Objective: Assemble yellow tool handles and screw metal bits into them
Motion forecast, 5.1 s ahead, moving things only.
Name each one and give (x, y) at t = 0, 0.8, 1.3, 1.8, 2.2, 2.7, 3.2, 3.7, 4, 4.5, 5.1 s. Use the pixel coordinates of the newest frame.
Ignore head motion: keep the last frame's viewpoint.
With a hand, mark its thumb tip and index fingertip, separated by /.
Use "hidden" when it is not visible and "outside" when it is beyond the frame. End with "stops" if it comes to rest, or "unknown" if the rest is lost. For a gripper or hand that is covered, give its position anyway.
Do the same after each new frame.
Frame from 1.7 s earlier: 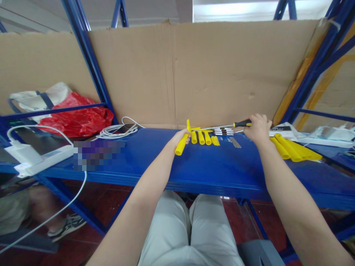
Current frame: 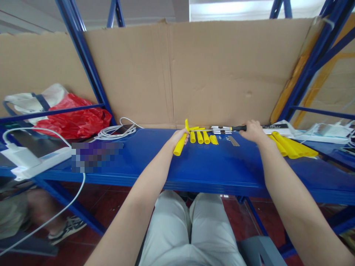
right hand: (238, 131)/(239, 126) (238, 132)/(241, 128) (238, 135)/(238, 131) (238, 133)/(237, 130) (236, 134)/(236, 130) (236, 135)/(237, 130) (238, 133)/(240, 128) (239, 134)/(239, 130) (237, 136)/(235, 135) (237, 136)/(237, 132) (237, 135)/(237, 131)

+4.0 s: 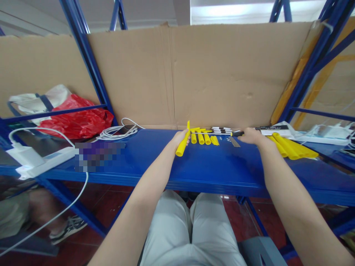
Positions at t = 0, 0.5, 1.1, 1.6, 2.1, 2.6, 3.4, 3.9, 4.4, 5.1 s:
right hand: (238, 137)/(235, 135) (238, 137)/(237, 133) (238, 136)/(238, 132) (237, 136)/(239, 131) (238, 136)/(238, 131) (237, 135)/(237, 133) (238, 133)/(239, 129) (239, 134)/(238, 130) stops

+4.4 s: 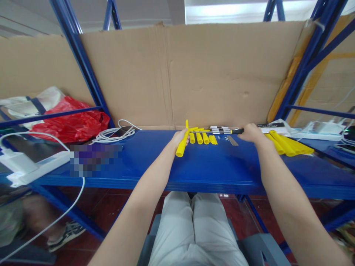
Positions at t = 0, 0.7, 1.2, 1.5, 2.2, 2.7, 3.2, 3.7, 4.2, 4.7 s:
yellow plastic scraper handle: (183, 142) (183, 141) (183, 141) (182, 141) (191, 144) (196, 147) (197, 146) (195, 146) (196, 145) (211, 141)
black-handled screwdriver: (231, 132) (231, 132) (230, 131) (232, 131) (209, 147) stops
left hand: (187, 128)/(189, 132) (186, 128)/(190, 132) (187, 128)/(190, 132) (185, 127)/(187, 131) (195, 130)/(198, 134) (204, 132)/(205, 138) (208, 131)/(208, 139) (203, 130)/(204, 136) (205, 131)/(204, 136) (218, 130)/(219, 133)
right hand: (238, 135)/(237, 132) (237, 135)/(237, 130) (238, 133)/(237, 129) (239, 132)/(238, 129) (217, 149)/(217, 148) (208, 138)/(207, 137) (209, 137)/(211, 137) (232, 137)/(231, 140) (230, 140)/(228, 143) (230, 136)/(228, 136)

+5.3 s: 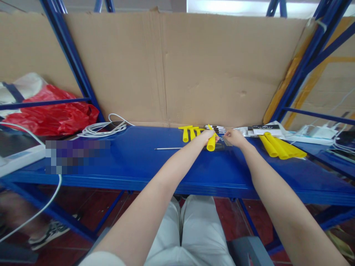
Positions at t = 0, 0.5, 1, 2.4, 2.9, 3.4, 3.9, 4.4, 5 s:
yellow plastic scraper handle: (212, 141) (190, 137) (180, 140) (181, 143) (180, 142) (174, 141) (173, 143) stops
black-handled screwdriver: (202, 148) (202, 148) (202, 148) (201, 148) (208, 142) (224, 130) (221, 129) (220, 129) (221, 131)
left hand: (214, 132)/(219, 133) (196, 129)/(195, 122) (184, 131)/(181, 123) (186, 136)/(184, 125) (184, 133)/(182, 123) (176, 131)/(174, 122) (179, 135)/(177, 126) stops
right hand: (225, 136)/(223, 137) (220, 139)/(214, 140) (217, 138)/(212, 139) (211, 147)/(208, 145) (217, 144)/(215, 141) (233, 130)/(229, 127) (229, 130)/(226, 128) (228, 130)/(226, 128) (227, 134)/(225, 130)

